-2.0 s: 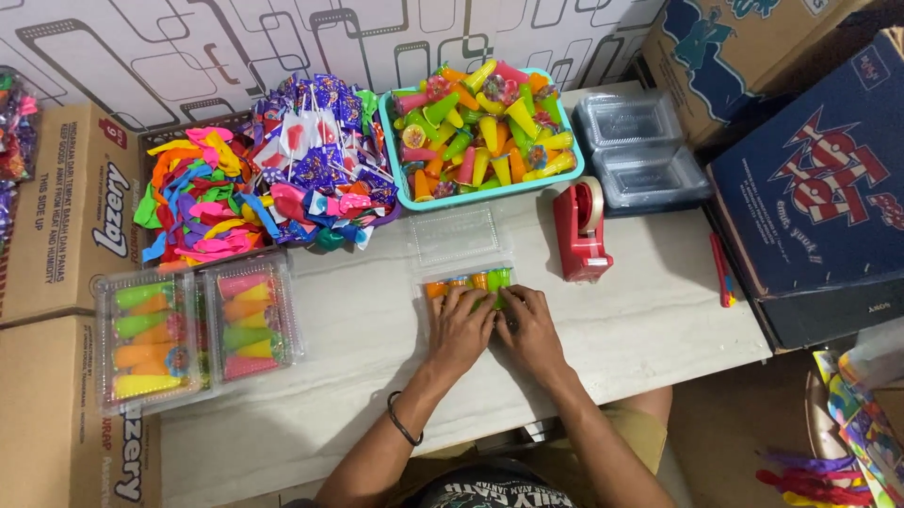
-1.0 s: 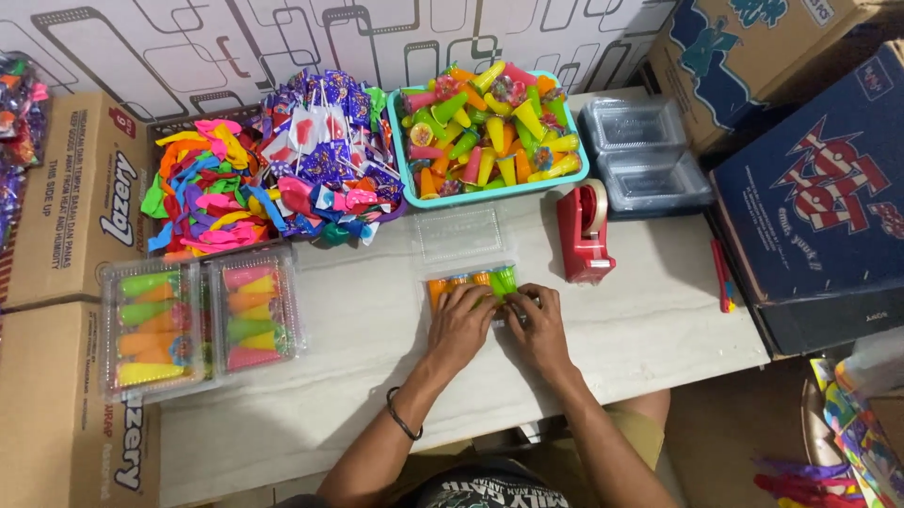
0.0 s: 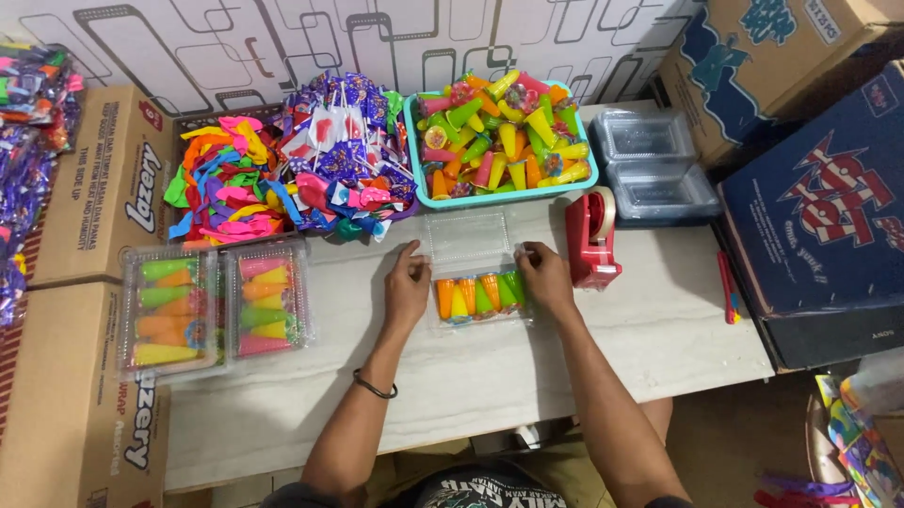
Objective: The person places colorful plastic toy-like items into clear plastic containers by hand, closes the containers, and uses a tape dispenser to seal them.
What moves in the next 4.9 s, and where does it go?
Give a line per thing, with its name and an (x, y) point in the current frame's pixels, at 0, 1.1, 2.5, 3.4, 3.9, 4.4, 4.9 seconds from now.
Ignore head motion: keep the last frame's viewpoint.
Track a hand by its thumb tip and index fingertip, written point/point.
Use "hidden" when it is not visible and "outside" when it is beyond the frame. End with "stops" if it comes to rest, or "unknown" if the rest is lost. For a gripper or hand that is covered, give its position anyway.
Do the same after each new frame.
clear plastic container of colorful cones: (476, 279) (464, 262) (466, 233) stops
left hand: (426, 268)/(416, 242) (407, 250)/(412, 245) (442, 267)/(430, 228) (472, 287)/(454, 264) (591, 272)/(593, 256) stops
right hand: (518, 254)/(522, 247) (529, 232)/(509, 232) (500, 255)/(504, 226) (548, 266)/(575, 232) (608, 256)/(609, 256) (606, 256)/(603, 259) (604, 266)/(604, 276)

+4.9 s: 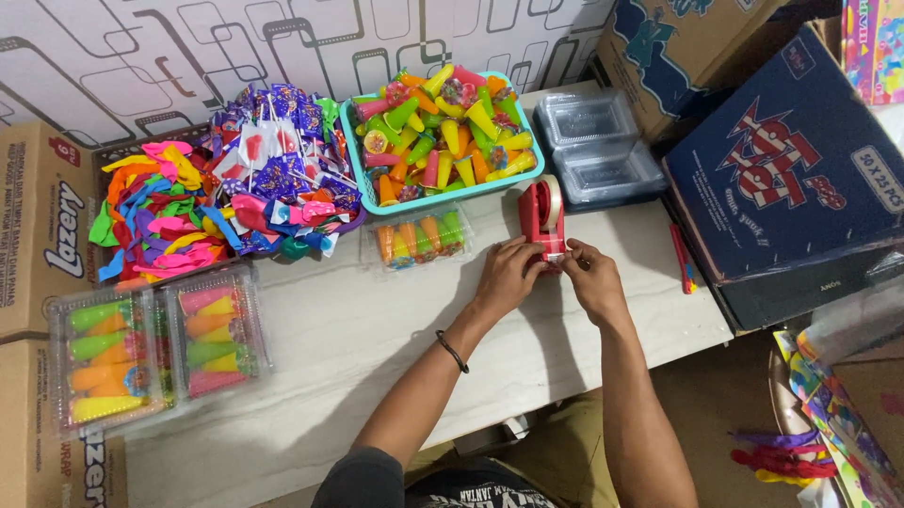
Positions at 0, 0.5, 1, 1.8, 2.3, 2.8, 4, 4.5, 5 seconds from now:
strip of clear tape: (559, 258) (560, 266) (556, 272) (456, 249) (457, 252) (411, 270) (404, 265) hidden hidden
left hand: (544, 264)/(546, 250) (541, 264)/(545, 249) (542, 263)/(546, 251) (399, 288)/(395, 260) (387, 282)/(398, 263) (383, 281)/(395, 262) (377, 281)/(394, 262) (376, 281)/(394, 260) (382, 287)/(393, 262)
right hand: (560, 256)/(562, 266) (558, 264)/(560, 275) (556, 272)/(556, 278) (461, 278)/(459, 236) (458, 267)/(457, 243) (403, 276)/(405, 285) (397, 278)/(394, 275) (397, 277)/(404, 280) (394, 279)/(403, 283)

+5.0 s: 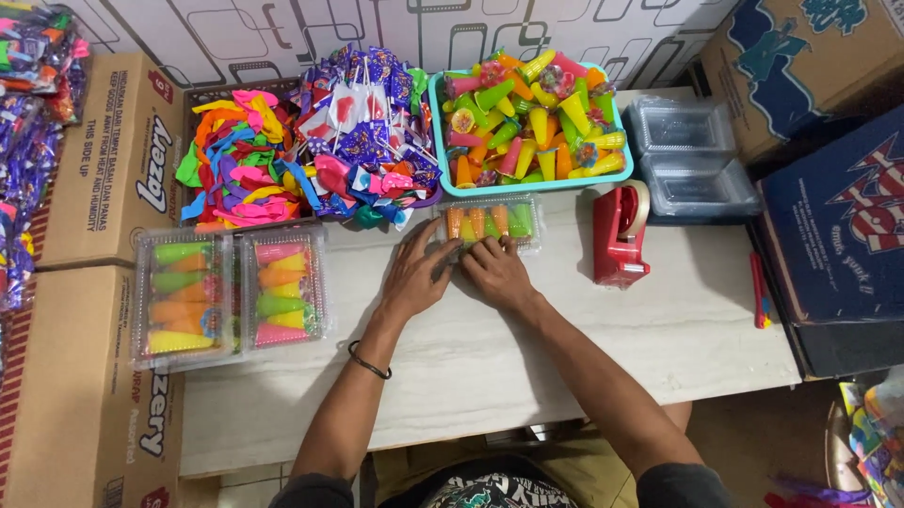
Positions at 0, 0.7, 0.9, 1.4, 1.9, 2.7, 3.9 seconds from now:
strip of clear tape: hidden hidden hidden (630, 256) (636, 271) (627, 274) (624, 279)
left hand: (447, 266)/(463, 242) (585, 275)/(591, 250) (618, 270)/(621, 255) stops
right hand: (461, 259)/(468, 265) (656, 243)/(656, 245) (643, 247)/(638, 259) (634, 251)/(632, 263) (636, 264)/(632, 276) (629, 277)/(626, 282) (622, 281)/(622, 282)

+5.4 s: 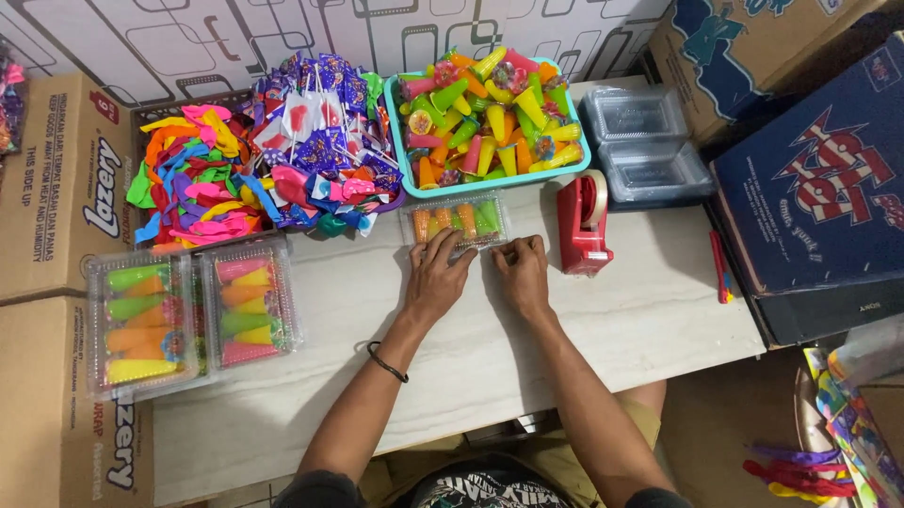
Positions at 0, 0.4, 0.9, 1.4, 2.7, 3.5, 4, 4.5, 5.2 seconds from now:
clear plastic container of colorful cones: (456, 223) (456, 222) (456, 221) (459, 223) (399, 299) (245, 302) (234, 303) (234, 301) (231, 285)
left hand: (465, 259)/(475, 253) (463, 259)/(475, 253) (462, 259)/(475, 253) (425, 242)/(420, 228) (378, 348)/(360, 322) (246, 388)/(232, 361) (231, 386)/(216, 361) (236, 385)/(215, 362) (320, 357)/(320, 340)
right hand: (486, 256)/(495, 259) (496, 260)/(503, 246) (494, 247)/(499, 254) (516, 226)/(524, 212) (442, 284)/(446, 266) (263, 245)/(243, 234) (250, 246)/(237, 234) (249, 245)/(238, 234) (354, 264)/(341, 230)

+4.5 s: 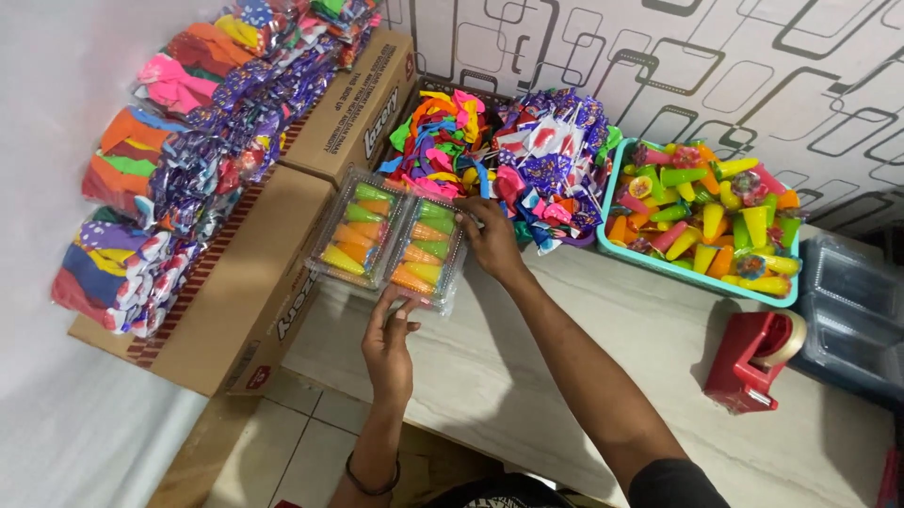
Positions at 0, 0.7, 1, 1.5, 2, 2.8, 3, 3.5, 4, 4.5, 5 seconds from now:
clear plastic clamshell container: (856, 313) (856, 313) (856, 313) (850, 316) (846, 307) (855, 308) (852, 310) (876, 304) outside (632, 331) (621, 322)
left hand: (399, 314)/(392, 288) (473, 332)/(478, 318) (669, 321)/(683, 313) (825, 324)/(806, 304) (817, 307)/(806, 300) (821, 307)/(810, 300) (819, 311)/(810, 301) (822, 304)/(821, 289) (859, 267)/(874, 225) (586, 342)/(585, 315) (588, 318)/(592, 296)
right hand: (458, 214)/(455, 202) (543, 275)/(543, 242) (798, 348)/(793, 331) (891, 358)/outside (902, 358)/(898, 360) outside outside outside outside (664, 384)/(703, 356) (661, 343)/(673, 317)

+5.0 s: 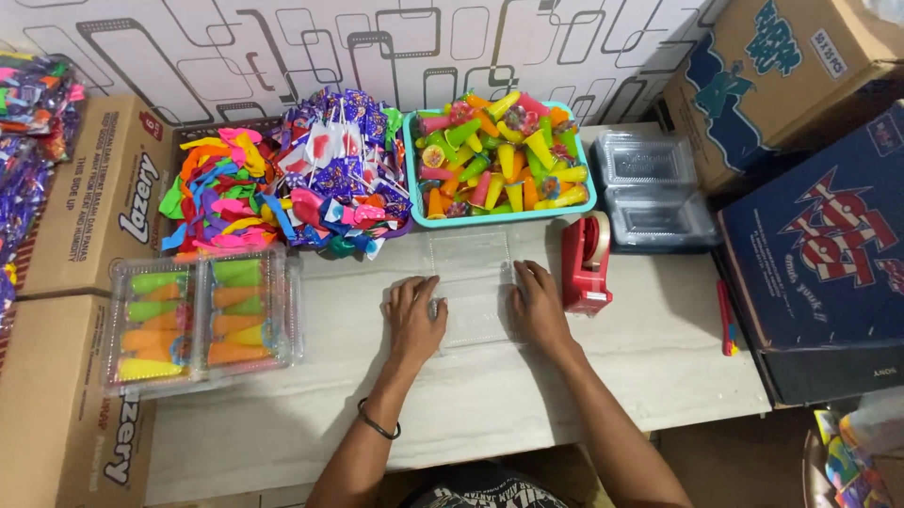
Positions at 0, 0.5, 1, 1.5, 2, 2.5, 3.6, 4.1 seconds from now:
orange jelly cone: hidden hidden hidden (449, 193) (440, 207) (451, 307) (444, 316) (440, 318)
left hand: (442, 301)/(437, 278) (445, 298)/(436, 275) (438, 288)/(430, 266) (445, 209)/(444, 209) (452, 211)/(460, 194) (444, 296)/(450, 286) (432, 304)/(438, 298) (431, 305)/(433, 299)
right hand: (515, 291)/(515, 263) (511, 290)/(517, 258) (514, 279)/(528, 252) (465, 206)/(464, 202) (477, 199)/(479, 197) (465, 297)/(461, 291) (455, 307)/(453, 296) (452, 309)/(450, 298)

